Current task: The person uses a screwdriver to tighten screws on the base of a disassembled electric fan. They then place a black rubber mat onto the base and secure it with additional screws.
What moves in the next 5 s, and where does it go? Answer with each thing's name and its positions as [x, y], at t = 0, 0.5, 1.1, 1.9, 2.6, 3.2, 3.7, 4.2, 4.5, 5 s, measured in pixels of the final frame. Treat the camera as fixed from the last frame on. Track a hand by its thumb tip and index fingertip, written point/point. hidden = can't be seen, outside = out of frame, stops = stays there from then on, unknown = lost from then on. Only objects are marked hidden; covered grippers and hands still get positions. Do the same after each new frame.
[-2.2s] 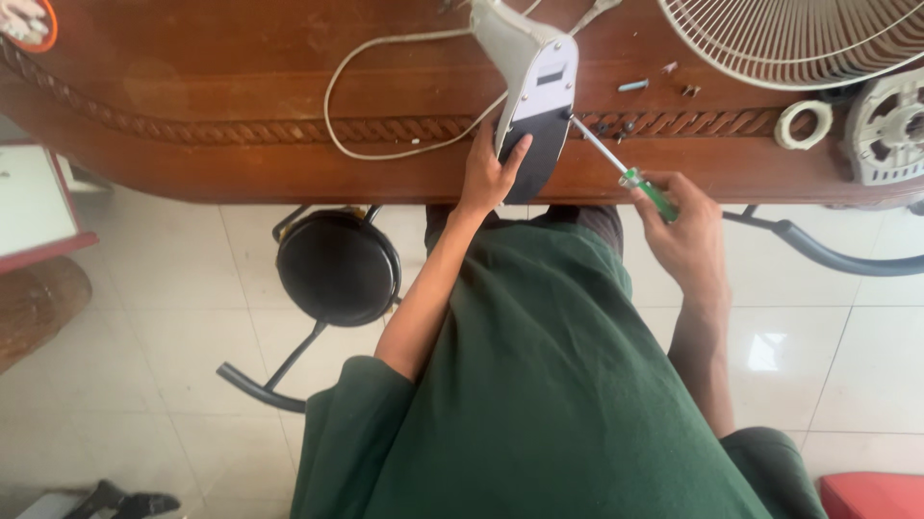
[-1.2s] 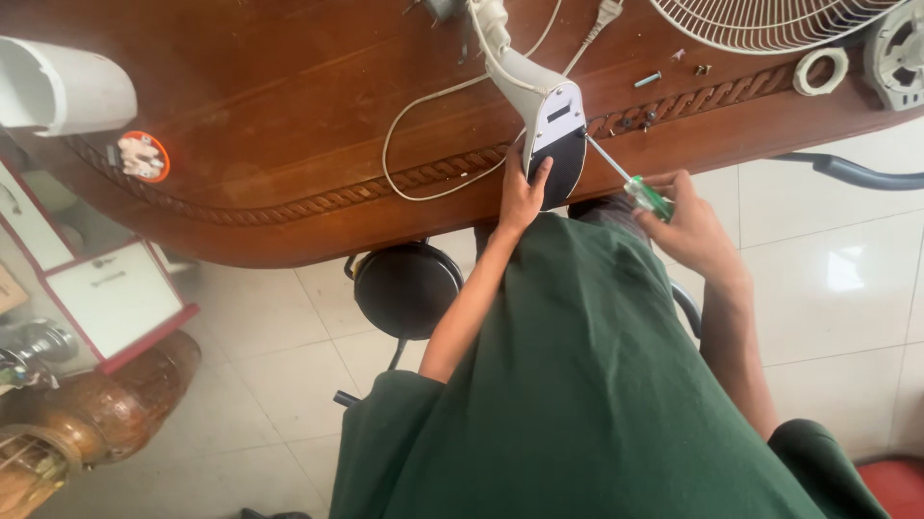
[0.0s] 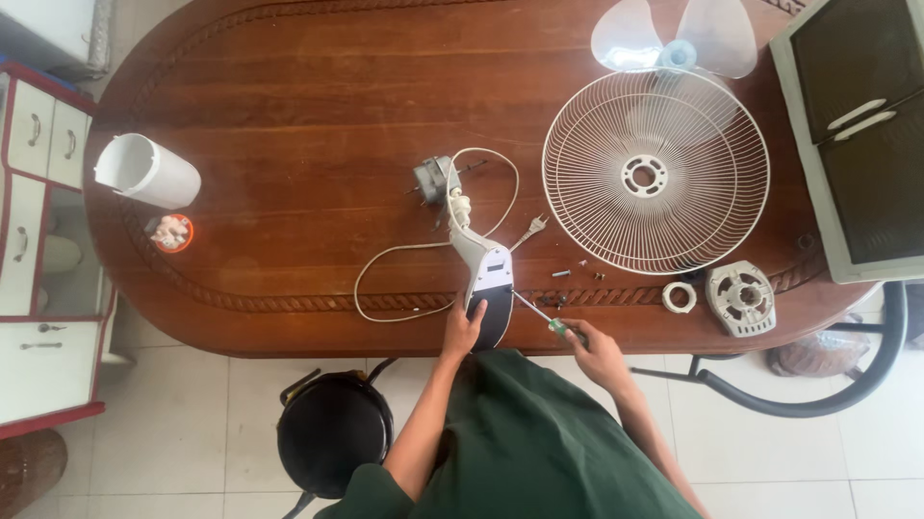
green-handled screwdriver: [553, 323] [551, 311] [546, 295] [543, 290] [544, 288] [546, 290] [546, 283] stops
white fan stand with black base plate: [488, 277] [485, 268] [478, 258] [475, 257] [476, 257] [476, 258] [478, 254] [479, 252] [478, 254] [481, 247]
left hand: [485, 301]/[473, 283] [484, 291]/[470, 278] [479, 279]/[463, 270] [476, 278]/[457, 263] [476, 277]/[456, 261] [476, 278]/[458, 261] [478, 276]/[459, 259] [480, 271]/[461, 256] stops
right hand: [569, 333]/[566, 322] [555, 327]/[566, 307] [554, 306]/[564, 302] [551, 296]/[559, 294] [549, 299]/[562, 290] [556, 305]/[564, 294] [557, 291]/[567, 283] [555, 306]/[562, 290] [560, 301]/[563, 281] [562, 279]/[563, 287]

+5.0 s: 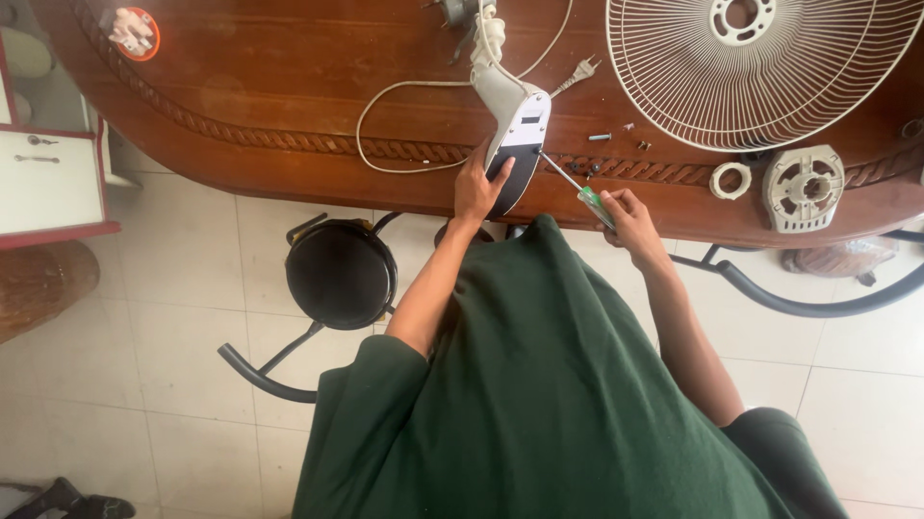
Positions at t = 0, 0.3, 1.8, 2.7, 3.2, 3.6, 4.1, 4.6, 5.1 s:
right hand: [606, 192]/[603, 203] [592, 211]/[603, 201] [589, 210]/[597, 193] [597, 202]/[582, 207] [580, 215]/[587, 187] [604, 199]/[588, 195] [594, 200]/[589, 189] [581, 200]/[588, 190] [590, 200]/[574, 206]

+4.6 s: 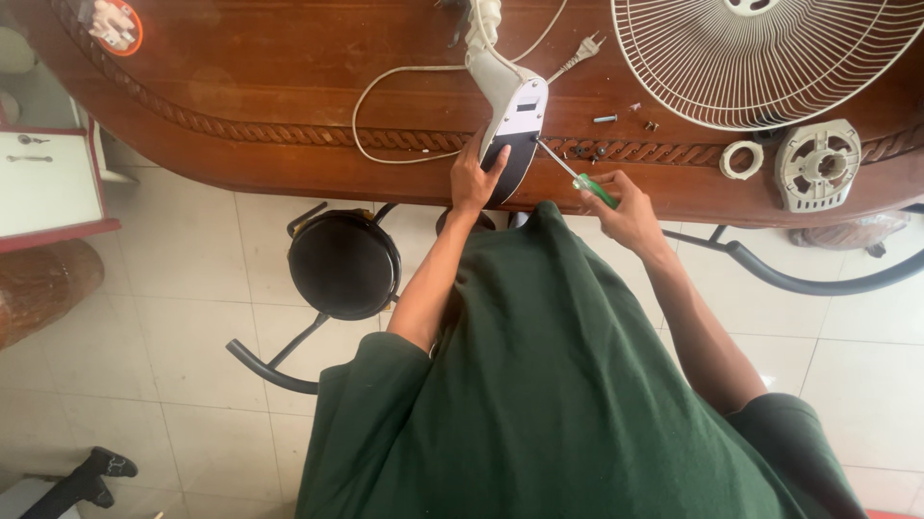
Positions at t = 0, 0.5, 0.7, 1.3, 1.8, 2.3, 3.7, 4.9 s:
right hand: [586, 193]/[593, 182] [595, 192]/[579, 199] [591, 193]/[586, 190] [594, 186]/[590, 178] [597, 193]/[585, 180] [580, 196]/[584, 169] [595, 179]/[585, 171] [593, 196]/[591, 175]

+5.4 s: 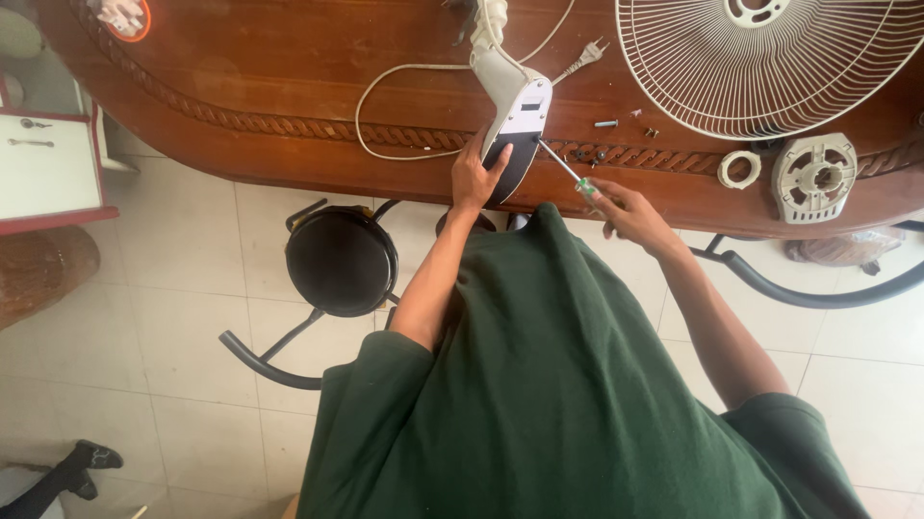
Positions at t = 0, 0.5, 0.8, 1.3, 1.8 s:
right hand: [596, 197]/[590, 182] [580, 195]/[586, 173] [595, 189]/[581, 188] [587, 199]/[599, 160] [591, 201]/[590, 173]

